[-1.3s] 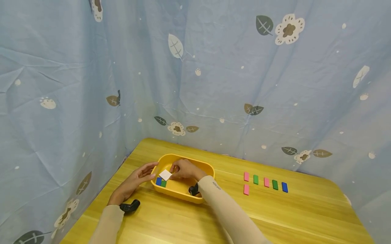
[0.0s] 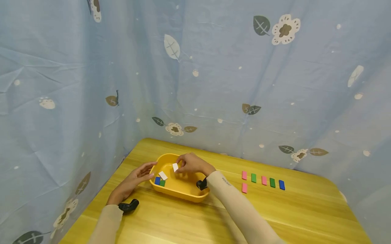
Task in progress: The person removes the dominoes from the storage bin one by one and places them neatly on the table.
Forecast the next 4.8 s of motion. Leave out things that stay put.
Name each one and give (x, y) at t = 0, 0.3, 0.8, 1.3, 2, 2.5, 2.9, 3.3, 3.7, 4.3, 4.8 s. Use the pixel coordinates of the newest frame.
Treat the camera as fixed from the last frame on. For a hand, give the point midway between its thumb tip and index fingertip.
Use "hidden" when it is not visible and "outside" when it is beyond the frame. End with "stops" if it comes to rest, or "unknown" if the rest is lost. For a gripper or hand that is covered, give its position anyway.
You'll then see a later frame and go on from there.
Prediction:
white domino: (175, 167) (185, 164) (213, 165) (235, 176) (253, 189) (255, 192) stops
right hand: (174, 169) (184, 167) (211, 167) (232, 177) (250, 191) (252, 194) (254, 192) (253, 192) (254, 191) (248, 183) (229, 171)

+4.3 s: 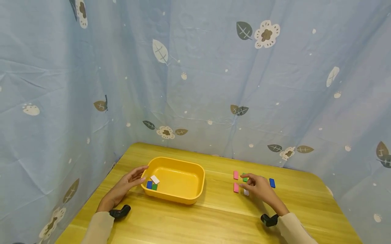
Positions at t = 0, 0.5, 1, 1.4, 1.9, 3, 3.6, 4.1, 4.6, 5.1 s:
right hand: (238, 182) (219, 171) (198, 167) (186, 166) (174, 163) (158, 171) (151, 180) (151, 184) (151, 181) (153, 177)

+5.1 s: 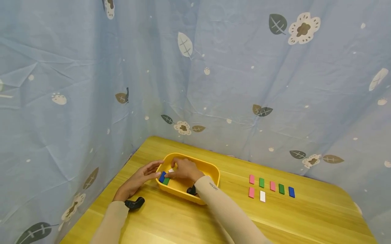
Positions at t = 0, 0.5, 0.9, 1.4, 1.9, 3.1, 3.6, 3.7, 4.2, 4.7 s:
white domino: (170, 171) (172, 170) (174, 170) (175, 171) (174, 170) (191, 164) (210, 166) (215, 166) (238, 172) (255, 183)
right hand: (167, 173) (171, 170) (173, 172) (175, 174) (175, 173) (189, 166) (207, 167) (212, 168) (234, 174) (251, 184)

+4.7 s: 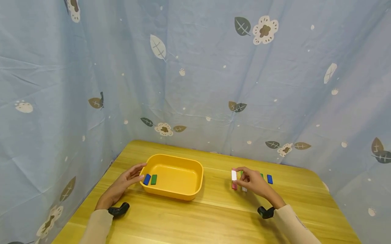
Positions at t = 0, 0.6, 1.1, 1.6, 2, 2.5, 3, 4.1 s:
white domino: (234, 175) (249, 184) (255, 187) stops
right hand: (232, 177) (248, 186) (254, 189) (253, 190) (253, 188) (241, 179) (220, 169) (171, 173)

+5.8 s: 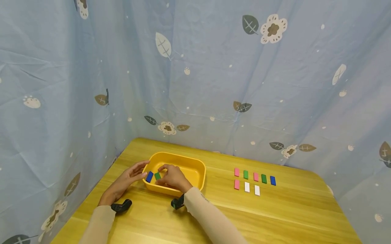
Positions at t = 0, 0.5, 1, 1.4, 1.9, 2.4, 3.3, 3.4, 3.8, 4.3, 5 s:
green domino: (158, 176) (158, 177) (160, 176) (168, 171) (190, 167) (209, 168) (241, 174) (244, 175) (257, 179) (266, 187) (269, 192)
right hand: (154, 177) (155, 178) (157, 177) (166, 172) (187, 168) (206, 169) (238, 175) (241, 176) (254, 180) (263, 187) (266, 192)

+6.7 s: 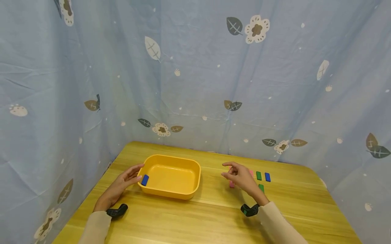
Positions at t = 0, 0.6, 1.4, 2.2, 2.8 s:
right hand: (220, 170) (194, 165) (162, 173) (146, 179) (141, 180)

